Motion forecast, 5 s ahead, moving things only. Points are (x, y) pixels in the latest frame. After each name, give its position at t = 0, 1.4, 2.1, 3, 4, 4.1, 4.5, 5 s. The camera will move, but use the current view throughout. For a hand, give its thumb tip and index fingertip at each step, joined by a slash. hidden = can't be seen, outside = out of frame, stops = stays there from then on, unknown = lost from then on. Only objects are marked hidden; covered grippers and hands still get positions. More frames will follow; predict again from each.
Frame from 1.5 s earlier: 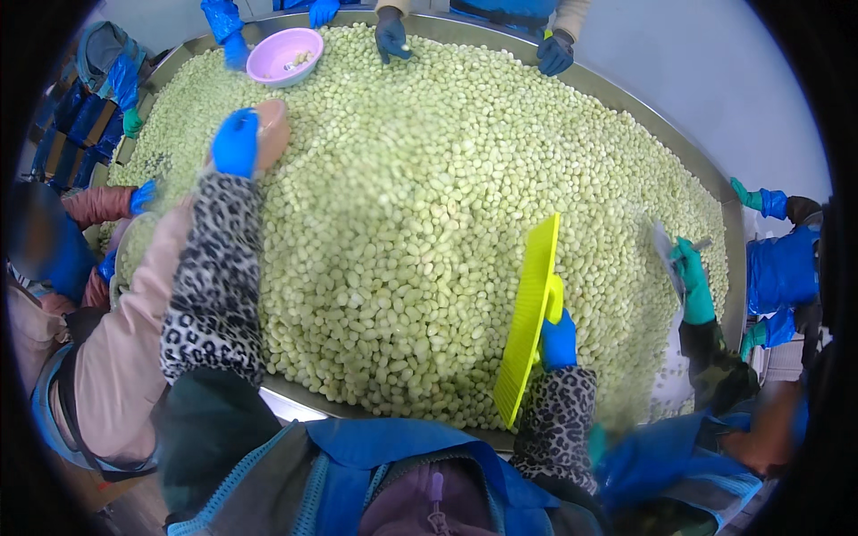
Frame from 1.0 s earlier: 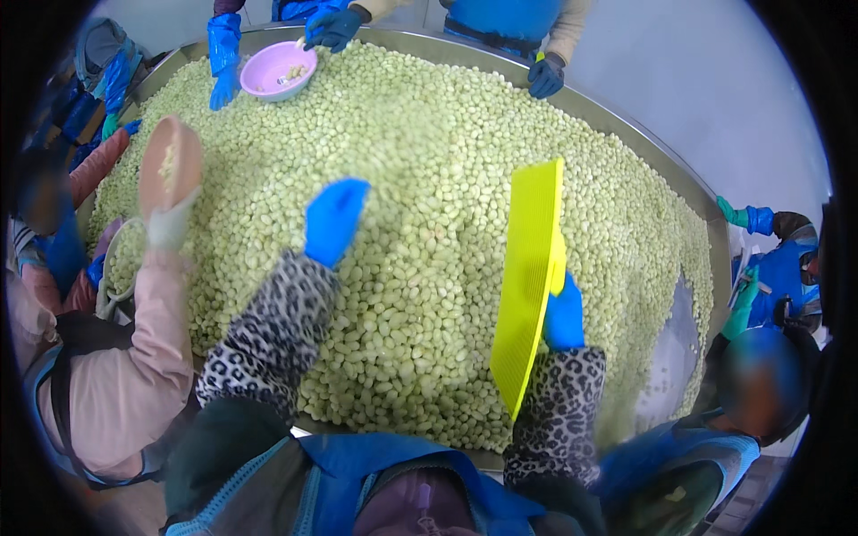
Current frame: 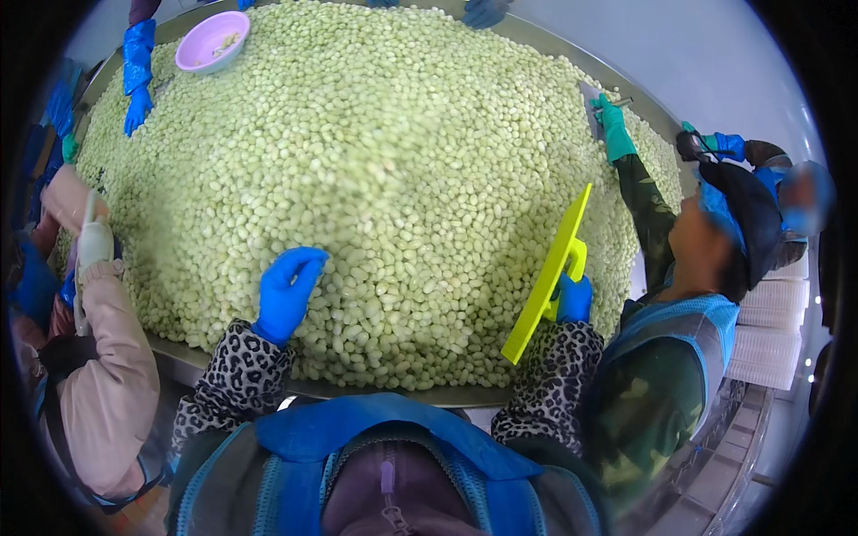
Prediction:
yellow plastic scraper with handle: (551, 275) (503, 260) (500, 258) (451, 268) (500, 207) (481, 210) (456, 292) (581, 250)
small handful of pale beans: hidden hidden hidden (331, 179) (255, 233) (261, 236) (295, 232) (275, 243)
left hand: (316, 266)/(322, 257) (426, 207)/(425, 201) (453, 189)/(457, 185) (334, 170)/(341, 166) (250, 204)/(260, 195) (256, 205)/(266, 193) (294, 199)/(304, 187) (273, 211)/(283, 201)
right hand: (555, 270)/(560, 270) (502, 252)/(502, 250) (499, 252)/(498, 247) (463, 270)/(465, 259) (504, 206)/(507, 205) (488, 210)/(492, 207) (475, 290)/(481, 270) (585, 255)/(591, 252)

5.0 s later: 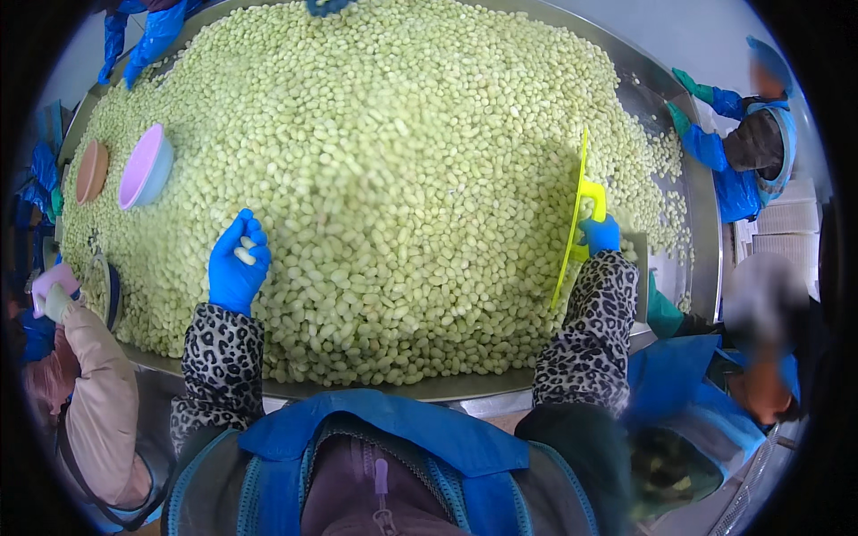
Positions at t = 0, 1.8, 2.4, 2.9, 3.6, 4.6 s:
yellow plastic scraper with handle: (575, 218) (466, 278) (531, 257) (450, 268) (482, 174) (540, 234)
left hand: (239, 222)/(248, 210) (103, 162)/(110, 161) (230, 245)/(246, 243) (283, 262)/(296, 264) (281, 262)/(293, 263) (329, 248)/(343, 246)
right hand: (580, 223)/(587, 219) (469, 282)/(480, 266) (536, 254)/(542, 249) (453, 272)/(459, 257) (490, 165)/(495, 167) (542, 232)/(539, 230)

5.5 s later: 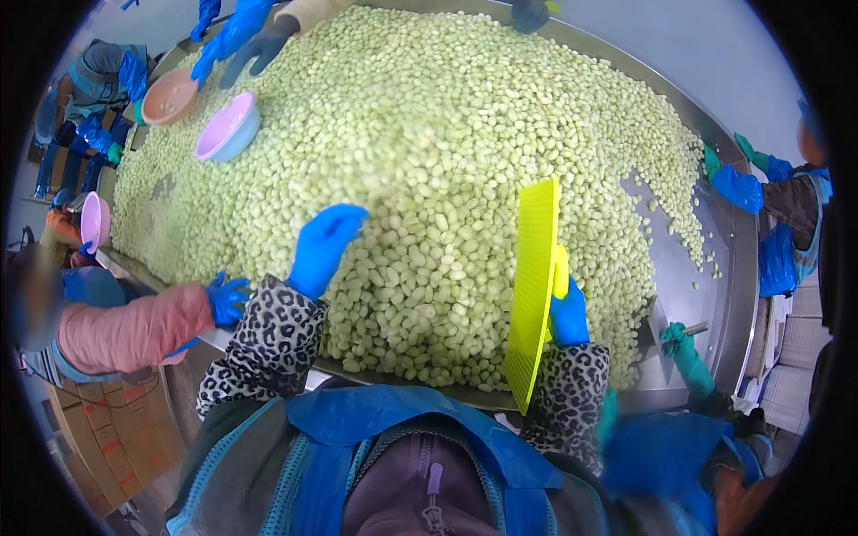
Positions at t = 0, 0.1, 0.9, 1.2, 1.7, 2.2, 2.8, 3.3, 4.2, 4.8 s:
yellow plastic scraper with handle: (535, 288) (535, 298) (514, 296) (485, 308) (459, 320) (445, 334) (530, 304) (501, 302) (499, 300) (520, 295)
left hand: (356, 220)/(364, 214) (379, 234)/(385, 227) (383, 285)/(389, 275) (376, 307)/(380, 296) (336, 314)/(342, 306) (317, 300)/(324, 291) (443, 312)/(439, 307) (438, 311)/(442, 306) (403, 276)/(400, 268) (328, 228)/(338, 229)
right hand: (539, 291)/(544, 272) (539, 298)/(544, 286) (516, 308)/(531, 293) (498, 328)/(506, 307) (476, 320)/(479, 303) (467, 341)/(462, 316) (531, 313)/(542, 295) (509, 310)/(519, 299) (506, 311)/(516, 300) (501, 311)/(502, 287)

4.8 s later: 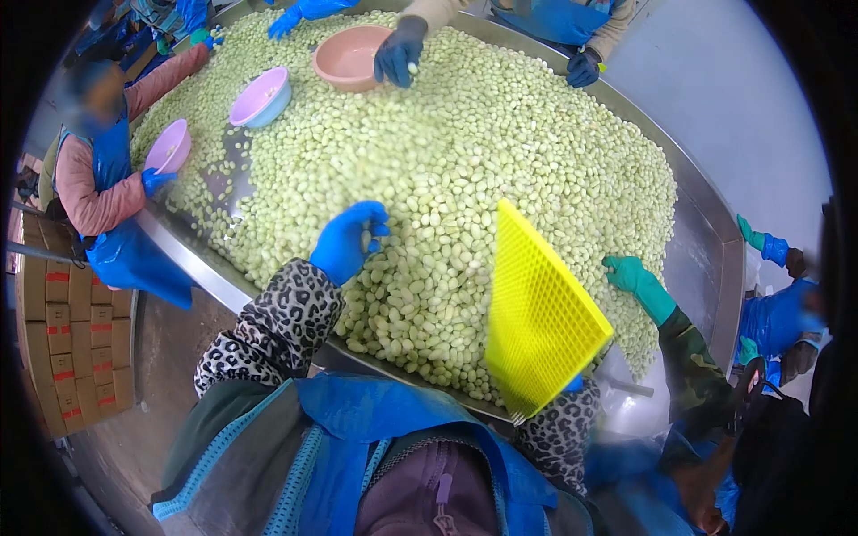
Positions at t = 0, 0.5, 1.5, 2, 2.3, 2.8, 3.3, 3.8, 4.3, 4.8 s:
yellow plastic scraper with handle: (536, 311) (562, 261) (513, 300) (504, 305) (509, 303) (532, 295) (457, 268) (454, 260) (423, 234) (349, 194)
left hand: (369, 208)/(378, 213) (371, 215)/(383, 214) (352, 81)/(358, 82) (420, 220)/(423, 209) (400, 180)/(397, 176) (336, 121)/(332, 122) (289, 276)/(287, 265) (406, 228)/(402, 222) (297, 226)/(294, 217) (255, 264)/(247, 255)
right hand: (516, 322)/(520, 301) (535, 290)/(545, 269) (516, 306)/(528, 302) (507, 308)/(520, 304) (511, 312)/(523, 308) (532, 304)/(542, 289) (466, 262)/(461, 261) (455, 257)/(461, 252) (430, 235)/(435, 232) (351, 196)/(358, 192)

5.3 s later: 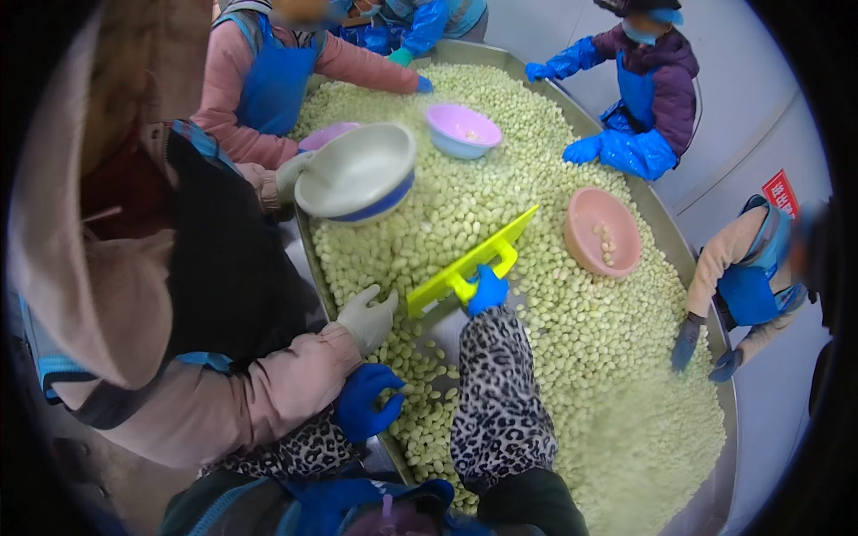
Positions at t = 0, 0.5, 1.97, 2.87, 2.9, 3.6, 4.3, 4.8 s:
yellow plastic scraper with handle: (472, 264) (614, 497) (586, 488) (582, 527) (579, 524) (574, 441) (632, 463) (576, 441)
left hand: (400, 397)/(400, 384) (396, 386)/(394, 377) (580, 341)/(574, 328) (526, 466)/(530, 457) (516, 473)/(521, 463) (438, 496)/(452, 490) stops
right hand: (464, 278)/(481, 271) (620, 498)/(619, 494) (595, 488)/(597, 474) (583, 528)/(586, 525) (581, 527)/(584, 523) (580, 443)/(576, 438) (635, 465)/(632, 463) (585, 444)/(585, 436)

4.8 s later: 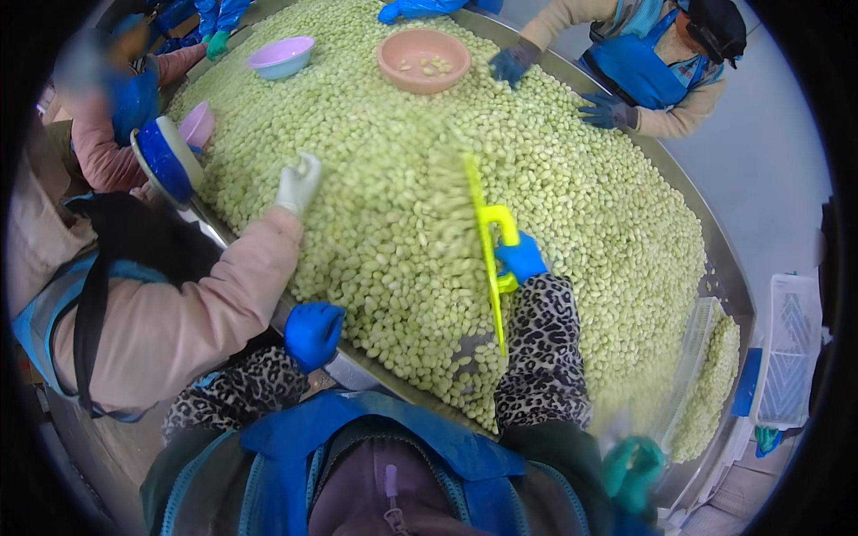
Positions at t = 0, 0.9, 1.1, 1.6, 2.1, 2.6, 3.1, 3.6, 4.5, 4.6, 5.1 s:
yellow plastic scraper with handle: (487, 252) (584, 373) (565, 367) (544, 381) (540, 384) (542, 383) (526, 366) (489, 312) (542, 370) (533, 368) (526, 368)
left hand: (340, 323)/(341, 315) (327, 309)/(331, 302) (325, 307)/(330, 299) (521, 282)/(519, 275) (523, 283)/(523, 277) (540, 242)/(536, 244) (518, 220)/(522, 220) (396, 232)/(402, 234) (462, 298)/(460, 292) (462, 298)/(465, 295) (458, 291)/(461, 287)
right hand: (495, 251)/(496, 246) (590, 374)/(592, 376) (570, 368)/(574, 369) (545, 382)/(551, 380) (541, 385)/(549, 382) (543, 385)/(550, 381) (528, 372)/(528, 361) (494, 320)/(500, 314) (544, 371)/(550, 367) (536, 368)/(544, 363) (530, 371)/(537, 365)

